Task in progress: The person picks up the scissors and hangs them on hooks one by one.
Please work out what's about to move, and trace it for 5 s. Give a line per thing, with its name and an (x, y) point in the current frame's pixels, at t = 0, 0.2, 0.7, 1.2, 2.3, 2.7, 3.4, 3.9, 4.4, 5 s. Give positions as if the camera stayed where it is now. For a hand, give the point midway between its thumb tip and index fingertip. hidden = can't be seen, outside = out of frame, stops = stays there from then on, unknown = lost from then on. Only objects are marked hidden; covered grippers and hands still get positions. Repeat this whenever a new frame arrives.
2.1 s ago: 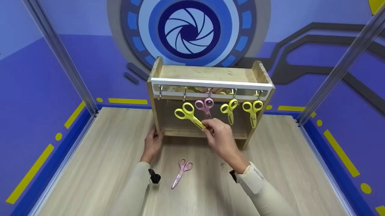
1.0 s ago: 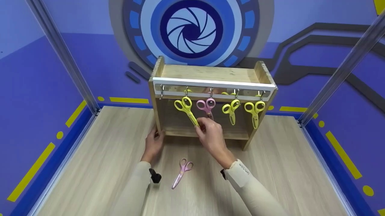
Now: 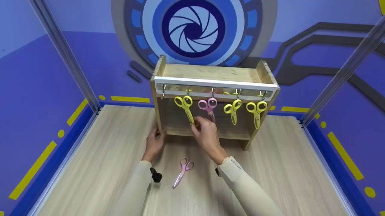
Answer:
pink scissors: (183, 170) (183, 170) (183, 170) (183, 170) (183, 170) (183, 170) (184, 169) (184, 169) (187, 173) (194, 172)
right hand: (194, 125) (194, 125) (193, 125) (194, 126) (189, 153) (183, 169) (179, 180) (180, 180) (186, 185) (203, 178)

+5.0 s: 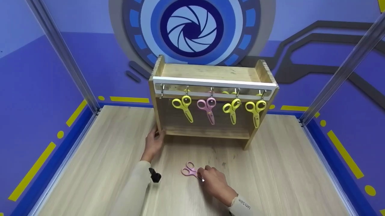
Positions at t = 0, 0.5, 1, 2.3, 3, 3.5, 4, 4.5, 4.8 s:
pink scissors: (193, 172) (193, 172) (194, 171) (183, 136) (167, 113) (165, 110) (164, 108) stops
right hand: (203, 177) (205, 177) (205, 177) (196, 145) (177, 126) (175, 123) stops

